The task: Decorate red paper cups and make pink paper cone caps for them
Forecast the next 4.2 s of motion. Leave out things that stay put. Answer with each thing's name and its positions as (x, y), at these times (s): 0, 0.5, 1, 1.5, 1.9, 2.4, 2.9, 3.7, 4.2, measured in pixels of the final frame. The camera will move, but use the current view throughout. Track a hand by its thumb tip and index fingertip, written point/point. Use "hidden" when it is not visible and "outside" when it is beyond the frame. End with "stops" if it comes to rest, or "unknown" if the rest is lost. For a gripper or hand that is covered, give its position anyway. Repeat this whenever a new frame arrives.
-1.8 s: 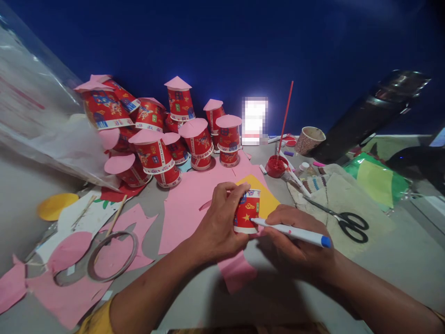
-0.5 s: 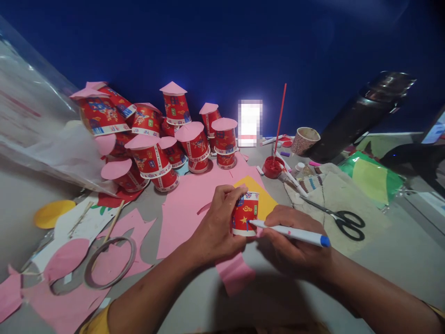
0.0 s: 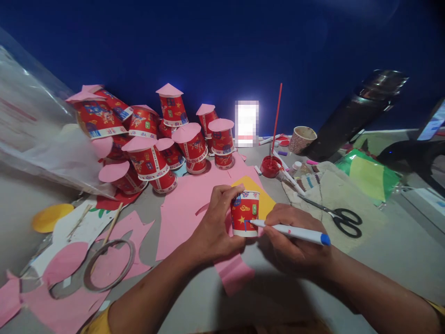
white marker with blue end: (290, 231) (298, 231) (296, 235) (297, 239) (289, 246) (294, 251) (306, 242) (295, 243) (303, 234)
right hand: (269, 224)/(264, 231) (274, 225)/(271, 231) (272, 228)/(271, 237) (270, 231)/(269, 241) (260, 240)/(258, 247) (261, 237)/(269, 255) (275, 232)/(274, 243) (270, 234)/(268, 242) (276, 226)/(276, 235)

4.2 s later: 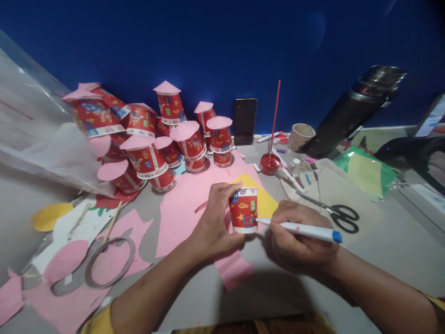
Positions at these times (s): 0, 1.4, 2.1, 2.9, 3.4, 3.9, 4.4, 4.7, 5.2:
red patterned paper cup: (244, 211) (245, 212) (245, 212) (243, 206) (236, 195) (235, 197) (236, 199) stops
white marker with blue end: (300, 229) (293, 227) (286, 229) (292, 213) (290, 184) (287, 200) (288, 209) stops
left hand: (251, 228)/(246, 188) (248, 227)/(248, 189) (250, 228)/(247, 190) (245, 224)/(240, 184) (236, 213)/(236, 168) (241, 215)/(232, 172) (239, 218)/(230, 177) (236, 221)/(231, 178) (243, 220)/(233, 179)
right hand: (273, 222)/(273, 230) (270, 223)/(269, 230) (267, 225)/(267, 236) (274, 213)/(272, 217) (280, 181)/(275, 184) (266, 198)/(266, 199) (264, 210)/(263, 209) (263, 211)/(261, 211) (263, 211)/(261, 213)

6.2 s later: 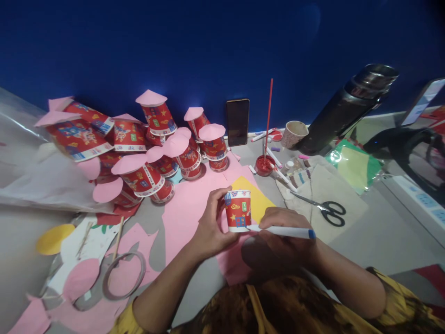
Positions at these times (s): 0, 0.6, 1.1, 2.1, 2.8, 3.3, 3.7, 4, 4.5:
red patterned paper cup: (238, 212) (238, 211) (238, 213) (235, 212) (235, 214) (238, 216) (236, 219) (238, 216) (251, 190)
white marker with blue end: (281, 231) (282, 230) (287, 226) (293, 218) (281, 227) (294, 202) (282, 205) (282, 206) (295, 196)
left hand: (239, 229)/(231, 192) (239, 230)/(231, 191) (239, 230)/(233, 191) (235, 227)/(229, 185) (242, 226)/(236, 190) (240, 235)/(232, 190) (229, 241)/(234, 192) (225, 227)/(238, 197) (229, 212)/(213, 183)
right hand: (261, 230)/(261, 234) (261, 229)/(260, 232) (265, 226)/(264, 227) (272, 212)/(266, 208) (259, 226)/(258, 226) (280, 198)/(275, 194) (267, 207)/(265, 199) (263, 213)/(264, 203) (273, 195)/(278, 189)

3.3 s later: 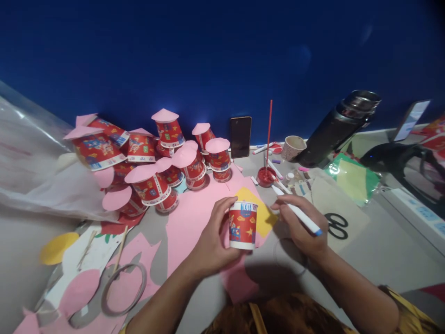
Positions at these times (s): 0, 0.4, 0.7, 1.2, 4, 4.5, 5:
red patterned paper cup: (243, 225) (242, 227) (243, 224) (257, 199) (244, 222) (225, 224) (218, 232)
white marker with blue end: (297, 212) (286, 214) (286, 215) (300, 205) (283, 229) (265, 212) (264, 209)
left hand: (245, 245)/(237, 199) (235, 249)/(239, 202) (231, 235)/(243, 206) (234, 221)/(218, 193) (246, 241)/(224, 204) (231, 239)/(204, 205) (220, 261)/(214, 214)
right hand: (283, 207)/(278, 204) (271, 217)/(268, 209) (267, 222)/(268, 213) (277, 204)/(281, 200) (265, 240)/(262, 232) (267, 216)/(253, 208) (265, 212)/(256, 211)

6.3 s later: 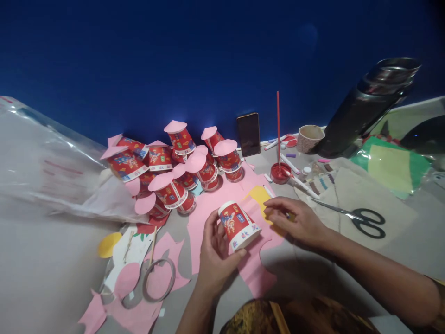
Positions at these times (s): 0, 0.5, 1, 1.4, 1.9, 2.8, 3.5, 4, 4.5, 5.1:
red patterned paper cup: (238, 225) (196, 222) (184, 229) (188, 227) stops
thin white tape roll: (312, 253) (312, 253) (312, 253) (312, 253) (311, 255) (274, 228) (251, 226) (253, 226) (245, 243) (248, 249)
creased pink paper piece: (252, 249) (252, 249) (252, 249) (252, 249) (258, 238) (249, 239) stops
left hand: (244, 248)/(218, 212) (203, 235)/(170, 219) (198, 234)/(179, 221) (237, 248)/(234, 229) (267, 253)/(259, 221) (238, 234)/(240, 230) (229, 233)/(232, 217) (254, 242)/(251, 208) (250, 261)/(240, 227) (248, 266)/(241, 229)
right hand: (270, 215)/(264, 207) (269, 217)/(265, 220) (270, 217)/(266, 220) (292, 216)/(294, 218) (306, 235)/(312, 241) (279, 211)/(282, 214) (269, 235)/(269, 238) (274, 236)/(276, 241) stops

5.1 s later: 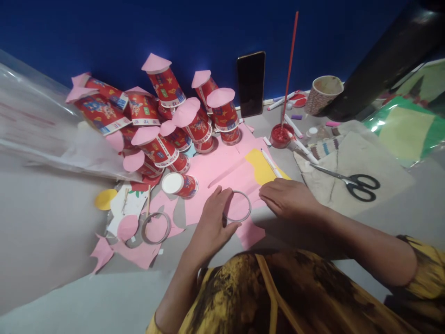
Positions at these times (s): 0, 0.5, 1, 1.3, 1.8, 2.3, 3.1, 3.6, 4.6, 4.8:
white marker with blue end: (271, 164) (271, 164) (271, 164) (271, 164) (271, 164) (274, 162) (277, 158) (271, 179) (261, 189) (261, 200)
thin white tape roll: (238, 207) (240, 207) (238, 208) (237, 208) (237, 206) (237, 206) (238, 207) (206, 223) (182, 205) (187, 189)
creased pink paper piece: (241, 200) (241, 200) (241, 200) (241, 200) (241, 200) (241, 200) (242, 203) (203, 196) (177, 182) (178, 161)
folded yellow paper: (264, 168) (264, 168) (264, 168) (264, 168) (264, 168) (264, 168) (264, 168) (264, 168) (257, 165) (254, 174)
left hand: (236, 221)/(232, 190) (241, 223)/(234, 189) (243, 227)/(222, 185) (241, 225)/(222, 185) (230, 227)/(216, 201) (230, 226)/(215, 199) (226, 195)/(226, 192) (191, 206)/(185, 205) (174, 193)/(166, 188) (183, 180)/(169, 175)
right hand: (263, 197)/(265, 201) (263, 197)/(263, 199) (263, 198)/(263, 199) (262, 198)/(262, 199) (259, 177)/(258, 168) (253, 170)/(249, 160) (284, 170)/(284, 169) (275, 186)/(276, 183) (274, 184)/(273, 186) (271, 195)/(271, 195)

